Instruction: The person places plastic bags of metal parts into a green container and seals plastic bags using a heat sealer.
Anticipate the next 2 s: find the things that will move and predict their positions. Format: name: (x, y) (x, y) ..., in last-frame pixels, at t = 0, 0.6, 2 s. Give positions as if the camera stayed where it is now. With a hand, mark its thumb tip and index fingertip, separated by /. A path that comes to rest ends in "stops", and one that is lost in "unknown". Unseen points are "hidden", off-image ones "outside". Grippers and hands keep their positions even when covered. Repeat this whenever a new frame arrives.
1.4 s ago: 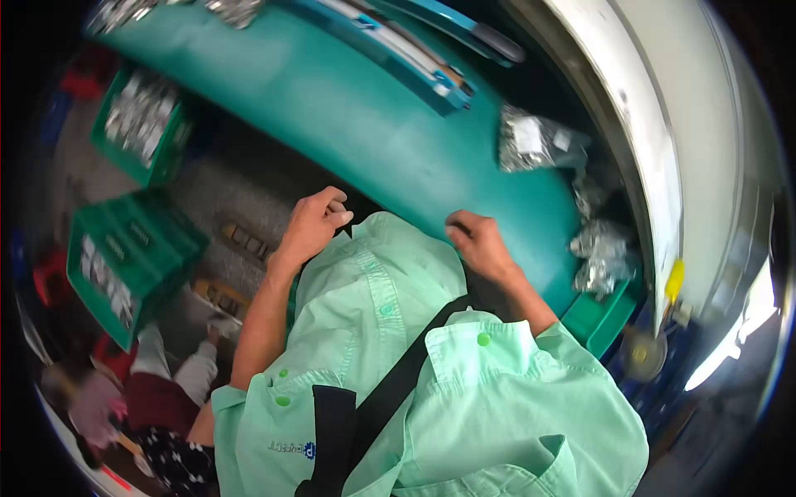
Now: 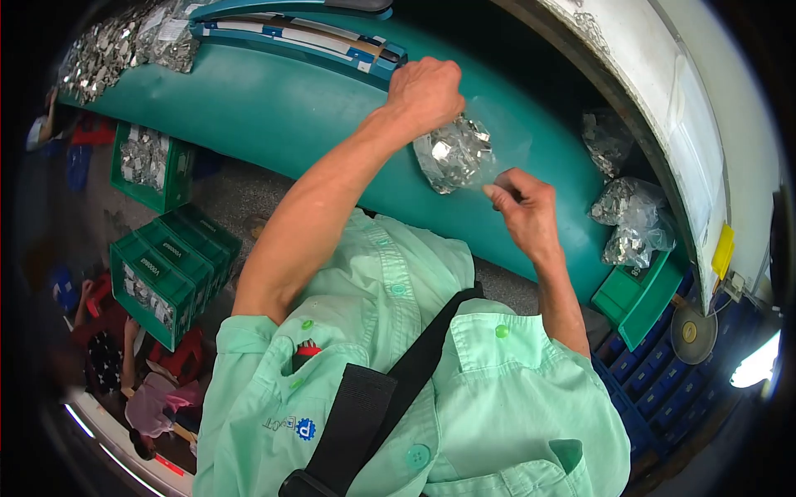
clear plastic bag of metal parts: (458, 152) (255, 136) (196, 124)
left hand: (449, 96)/(447, 90) (214, 102)/(217, 102) (180, 116)/(178, 110)
right hand: (488, 192)/(498, 190) (316, 129)/(335, 131) (252, 108)/(258, 98)

